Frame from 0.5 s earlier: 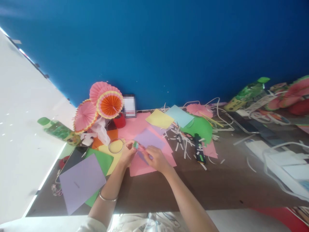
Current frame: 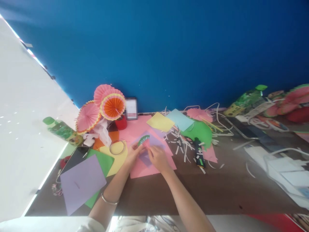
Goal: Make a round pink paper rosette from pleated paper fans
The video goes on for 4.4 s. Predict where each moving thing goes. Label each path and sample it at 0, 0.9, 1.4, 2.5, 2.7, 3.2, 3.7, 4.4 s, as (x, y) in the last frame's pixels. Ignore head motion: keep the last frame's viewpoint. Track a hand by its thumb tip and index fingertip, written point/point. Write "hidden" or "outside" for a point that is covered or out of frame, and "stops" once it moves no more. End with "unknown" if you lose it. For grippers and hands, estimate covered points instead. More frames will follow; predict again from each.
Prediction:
pink pleated paper fan with green rim: (144, 141) (143, 136) (141, 134) (134, 139) (138, 139) (138, 147) stops
left hand: (143, 144)/(145, 141) (135, 140)/(132, 139) (132, 139)/(129, 140) (133, 140)/(131, 146) (136, 140)/(134, 143) (143, 144)/(140, 145) (140, 142)/(138, 143) (140, 141)/(136, 140)
right hand: (148, 148)/(148, 154) (157, 140)/(157, 138) (151, 143)/(152, 139) (142, 150)/(144, 144) (142, 151)/(143, 142) (147, 146)/(148, 145) (146, 147)/(147, 148) (147, 147)/(148, 149)

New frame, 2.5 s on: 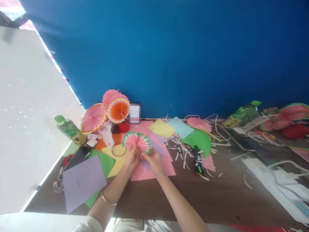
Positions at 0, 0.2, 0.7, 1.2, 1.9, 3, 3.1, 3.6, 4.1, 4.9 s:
pink pleated paper fan with green rim: (137, 142) (140, 143) (140, 150) (138, 150) (139, 150) (146, 158) (145, 158) (148, 153) (154, 150) (148, 150)
left hand: (136, 143)/(133, 149) (138, 144)/(136, 146) (145, 148)/(142, 148) (142, 145)/(140, 146) (142, 144)/(138, 143) (143, 146)/(142, 151) (141, 145)/(139, 151) (141, 145)/(142, 149) (146, 150)/(146, 147) (138, 145)/(137, 142)
right hand: (143, 153)/(146, 148) (143, 154)/(145, 146) (149, 150)/(149, 149) (148, 150)/(149, 151) (149, 150)/(150, 153) (150, 149)/(150, 148) (151, 148)/(151, 148) (158, 146)/(158, 144) (164, 144)/(163, 143) (153, 151)/(156, 139)

